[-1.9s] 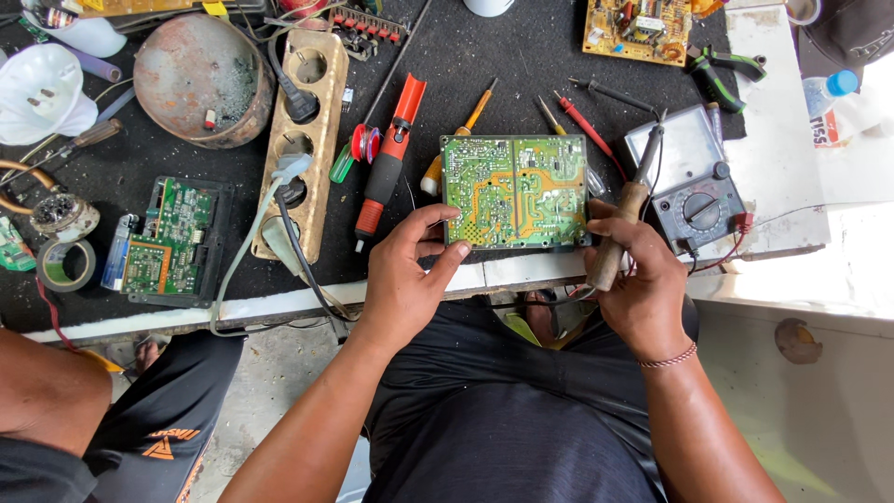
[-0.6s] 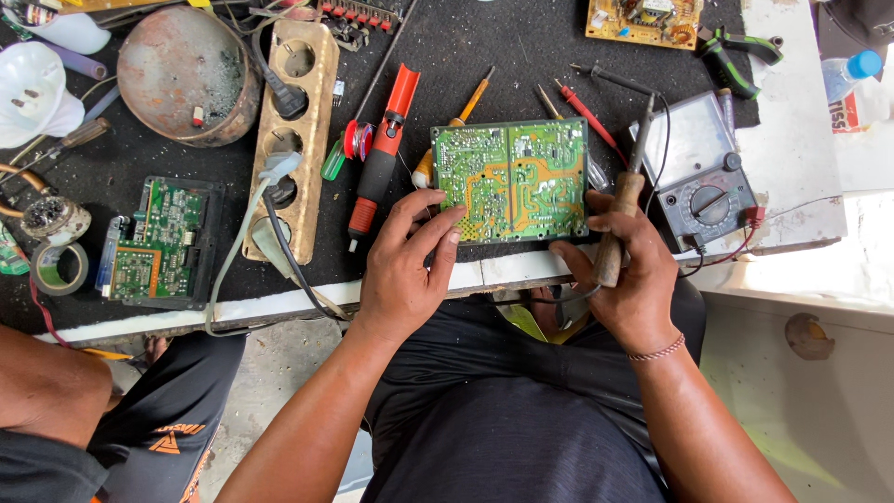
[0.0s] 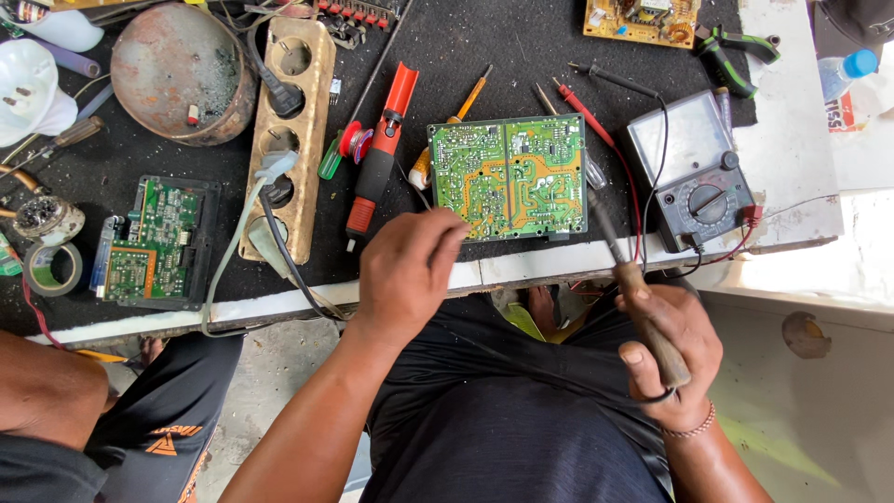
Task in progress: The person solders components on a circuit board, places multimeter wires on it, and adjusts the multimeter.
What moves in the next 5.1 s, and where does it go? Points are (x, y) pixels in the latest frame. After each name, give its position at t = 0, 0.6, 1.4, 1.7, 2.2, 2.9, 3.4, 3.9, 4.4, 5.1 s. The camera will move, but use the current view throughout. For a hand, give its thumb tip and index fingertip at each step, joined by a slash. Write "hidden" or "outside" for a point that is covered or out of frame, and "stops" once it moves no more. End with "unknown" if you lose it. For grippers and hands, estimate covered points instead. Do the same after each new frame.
wooden-handled soldering iron: (636, 291) (600, 305) (586, 301) (583, 300) (576, 300) (573, 302) (571, 302) (570, 303) (570, 303) (607, 282)
left hand: (464, 232)/(452, 215) (508, 225)/(517, 224) (506, 225)/(511, 225) (507, 225)/(512, 223) (506, 225)/(512, 222) (508, 224)/(514, 226) (515, 221)/(518, 224) (518, 219)/(520, 220) (447, 223)/(456, 201) (435, 227)/(441, 203)
right hand: (627, 348)/(635, 294) (613, 356)/(614, 310) (586, 345)/(600, 300) (583, 344)/(599, 302) (573, 345)/(588, 307) (569, 342)/(580, 309) (563, 346)/(577, 311) (561, 346)/(575, 311) (563, 344)/(575, 312) (576, 329)/(610, 294)

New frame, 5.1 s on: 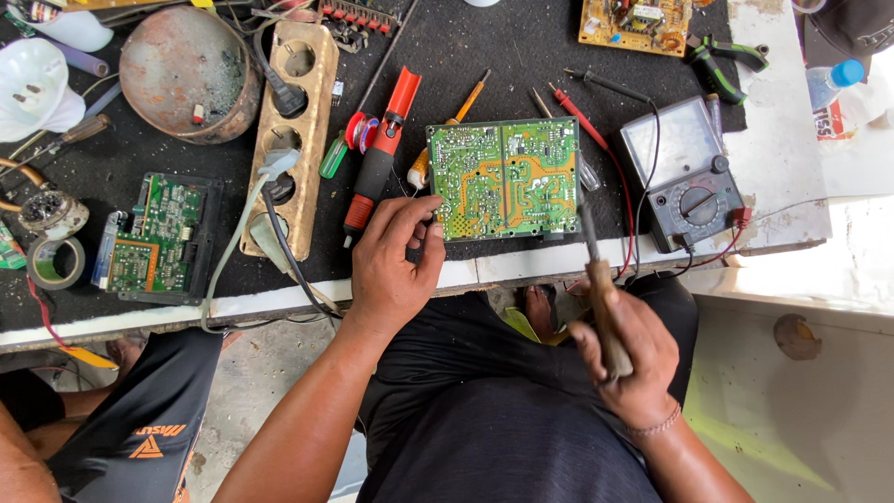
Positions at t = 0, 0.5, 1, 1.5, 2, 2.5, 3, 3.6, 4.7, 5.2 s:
wooden-handled soldering iron: (601, 279) (597, 181) (599, 178) (599, 177) (599, 179) (604, 167) (607, 164) (624, 177) (150, 114) (171, 113)
left hand: (434, 226)/(439, 202) (459, 225)/(429, 181) (460, 227)/(431, 181) (461, 228)/(432, 182) (461, 228)/(432, 183) (462, 227)/(432, 181) (463, 226)/(434, 180) (435, 231)/(428, 206) (157, 147)/(130, 153) (202, 146)/(133, 105)
right hand: (571, 327)/(603, 291) (539, 234)/(577, 199) (540, 232)/(582, 196) (540, 232)/(584, 197) (541, 234)/(584, 197) (545, 222)/(584, 186) (548, 211)/(586, 184) (562, 233)/(595, 198) (489, 345)/(473, 308) (543, 326)/(533, 294)

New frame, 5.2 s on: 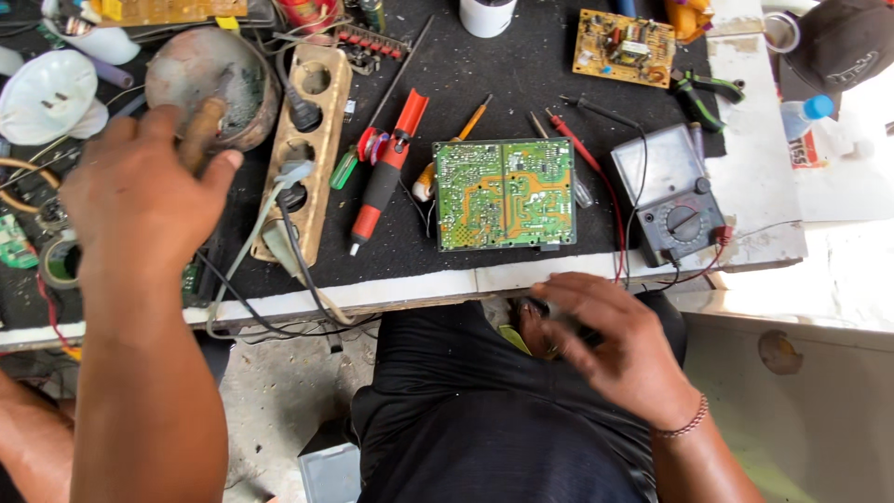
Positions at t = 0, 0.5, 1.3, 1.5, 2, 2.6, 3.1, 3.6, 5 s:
red multimeter probe: (571, 140) (571, 140) (622, 112) (687, 121) (548, 351) (487, 267) (500, 243) stops
black multimeter probe: (602, 112) (602, 112) (637, 118) (684, 106) (570, 328) (698, 316) (626, 249) (606, 253) (594, 256)
left hand: (231, 154)/(170, 115) (529, 323)/(524, 308) (516, 336)/(514, 329) (533, 337)/(531, 332) (548, 324)/(573, 308) (508, 265)/(508, 244) (521, 245)/(516, 234) (522, 241)/(518, 231) (526, 240)/(528, 230)
right hand: (547, 326)/(538, 296) (607, 146)/(623, 82) (616, 133)/(625, 113) (662, 138)/(676, 122) (545, 351)/(567, 316) (713, 326)/(679, 282) (604, 250)/(609, 231) (578, 243)/(578, 225) (563, 243)/(569, 241)

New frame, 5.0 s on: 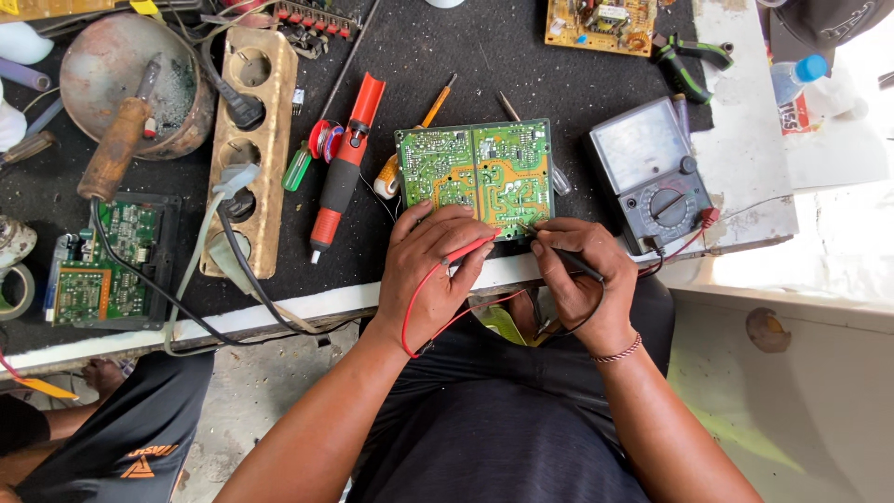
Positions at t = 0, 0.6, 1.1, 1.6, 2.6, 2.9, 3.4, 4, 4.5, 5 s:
red multimeter probe: (472, 247) (471, 250) (471, 252) (469, 251) (456, 267) (454, 265) (621, 266) (566, 261) (563, 262) (553, 264)
black multimeter probe: (567, 257) (547, 262) (545, 266) (546, 262) (495, 280) (487, 270) (447, 268) (464, 264) stops
left hand: (493, 243)/(495, 232) (494, 244)/(495, 233) (494, 246)/(494, 236) (494, 246)/(494, 237) (486, 260)/(495, 224) (496, 270)/(484, 226) (476, 251)/(483, 225) (494, 252)/(497, 240) stops
right hand: (534, 244)/(540, 241) (516, 249)/(518, 240) (516, 253)/(520, 246) (515, 253)/(519, 247) (477, 273)/(489, 249) (499, 271)/(490, 256) (600, 241)/(606, 224) (540, 248)/(542, 233) (537, 251)/(542, 238) (519, 249)/(522, 239)

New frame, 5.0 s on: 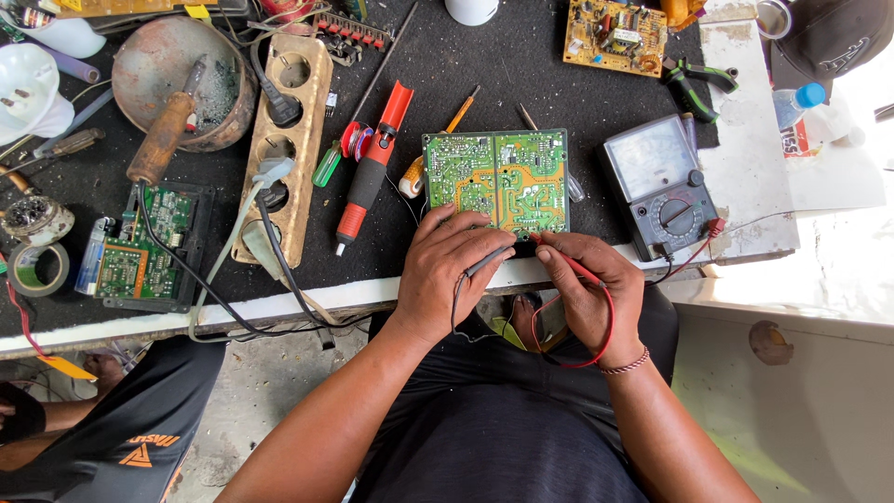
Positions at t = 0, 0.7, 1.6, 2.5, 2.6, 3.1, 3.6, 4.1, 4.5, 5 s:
red multimeter probe: (570, 263) (569, 264) (681, 267) (712, 207) (713, 209) (727, 211) (702, 217) (706, 220) (616, 236) (586, 247)
right hand: (538, 248)/(541, 238) (540, 248)/(542, 238) (650, 232)/(640, 208) (670, 224)/(677, 195) (668, 220)/(678, 197) (693, 221)/(697, 193) (696, 222)/(673, 213) (694, 230)/(679, 211) (609, 236)/(595, 210) (564, 241)/(559, 228)

